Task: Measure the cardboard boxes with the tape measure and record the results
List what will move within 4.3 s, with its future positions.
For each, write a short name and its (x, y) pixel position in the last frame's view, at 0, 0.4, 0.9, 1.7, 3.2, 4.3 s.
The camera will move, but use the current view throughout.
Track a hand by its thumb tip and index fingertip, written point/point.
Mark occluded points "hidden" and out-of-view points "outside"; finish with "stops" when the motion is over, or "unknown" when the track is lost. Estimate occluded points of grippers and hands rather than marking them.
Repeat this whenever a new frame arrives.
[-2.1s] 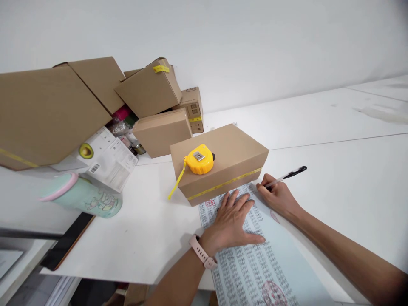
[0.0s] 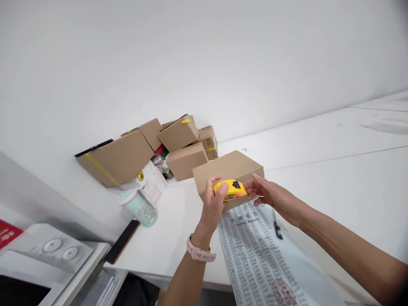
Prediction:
yellow tape measure: (229, 190) (187, 183) (186, 185) (240, 246) (222, 220) (186, 199)
cardboard box with yellow tape: (226, 172) (226, 172) (226, 172) (226, 172) (226, 172) (228, 180)
left hand: (225, 182)/(222, 178) (181, 176)/(182, 178) (179, 178)/(182, 181) (223, 234)/(236, 224) (222, 216)/(215, 203) (186, 195)/(184, 190)
right hand: (252, 174)/(242, 191) (255, 144)/(257, 152) (241, 157)/(248, 164) (225, 143)/(232, 150) (235, 143)/(233, 141) (239, 156)/(243, 152)

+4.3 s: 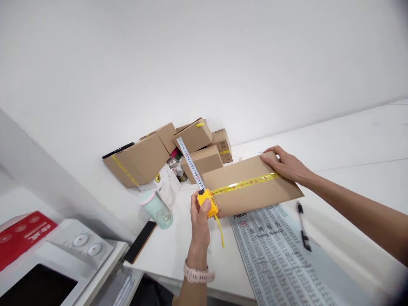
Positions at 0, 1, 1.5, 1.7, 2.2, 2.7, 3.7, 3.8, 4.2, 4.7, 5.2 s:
yellow tape measure: (207, 202) (281, 264) (285, 264) (279, 272) (287, 287) (308, 293) (220, 179) stops
cardboard box with yellow tape: (251, 184) (248, 182) (248, 184) (248, 187) (236, 188) (240, 187) stops
black and white pen: (304, 227) (304, 227) (304, 227) (304, 227) (304, 227) (304, 227) (332, 203) (339, 210) (317, 207) (316, 201) (314, 204)
left hand: (210, 198)/(205, 193) (285, 267)/(268, 238) (296, 271)/(272, 241) (292, 284)/(263, 248) outside/(271, 260) unknown
right hand: (263, 159)/(265, 155) (255, 157)/(238, 156) (253, 157)/(239, 155) (251, 162)/(250, 156) (261, 185)/(257, 179) (323, 173)/(310, 179) (323, 204)/(315, 199) (320, 203)/(322, 202) (288, 206)/(289, 212) (286, 208)/(293, 214) (283, 210)/(294, 217)

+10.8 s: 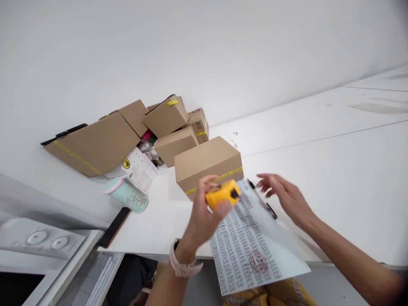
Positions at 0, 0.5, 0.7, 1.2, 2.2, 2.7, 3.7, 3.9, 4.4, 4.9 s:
yellow tape measure: (222, 195) (186, 197) (149, 180) (158, 177) (192, 159) (212, 151) (204, 156) (205, 157) (205, 158) (207, 162)
left hand: (226, 196)/(216, 178) (182, 201)/(180, 189) (142, 177)/(148, 180) (152, 170)/(156, 173) (189, 152)/(192, 152) (215, 143)/(218, 143) (203, 148)/(207, 149) (205, 148)/(209, 150) (205, 149)/(208, 151) (210, 159)/(213, 153)
right hand: (270, 177)/(256, 177) (269, 164)/(267, 170) (254, 136)/(259, 135) (222, 143)/(227, 142) (257, 138)/(262, 144) (299, 133)/(301, 135) (291, 136)/(292, 140) (288, 135)/(290, 136) (286, 135)/(289, 136) (289, 126)/(294, 127)

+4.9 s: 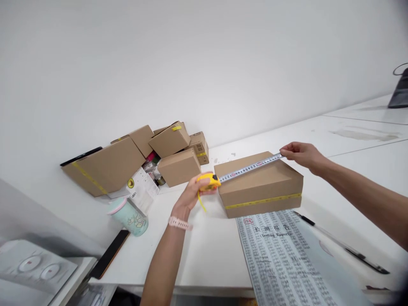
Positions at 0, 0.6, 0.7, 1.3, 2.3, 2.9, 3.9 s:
yellow tape measure: (208, 182) (278, 218) (275, 213) (279, 208) (219, 205) (258, 220) (293, 241)
cardboard box with yellow tape: (258, 184) (258, 184) (258, 184) (258, 184) (257, 177) (257, 169) (255, 172)
left hand: (211, 180)/(214, 175) (268, 195)/(285, 207) (266, 191)/(283, 204) (270, 185)/(285, 200) (225, 200)/(221, 194) (268, 217)/(260, 205) (312, 244)/(290, 224)
right hand: (278, 151)/(282, 153) (260, 140)/(254, 143) (260, 140)/(254, 141) (246, 158)/(243, 157) (286, 160)/(280, 155) (269, 141)/(269, 146) (271, 148)/(253, 147)

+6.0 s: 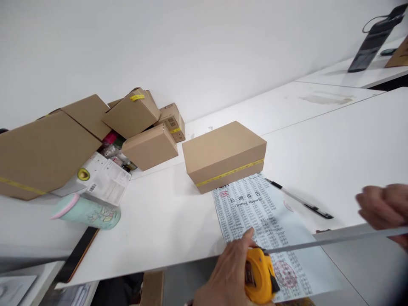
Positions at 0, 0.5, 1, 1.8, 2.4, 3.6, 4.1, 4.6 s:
yellow tape measure: (260, 274) (237, 225) (211, 199) (214, 191) stops
black and white pen: (298, 199) (289, 193) (295, 188) (304, 185) (293, 167) stops
left hand: outside/(250, 232) (249, 240)/(226, 197) (242, 210)/(237, 188) (273, 228)/(260, 184) stops

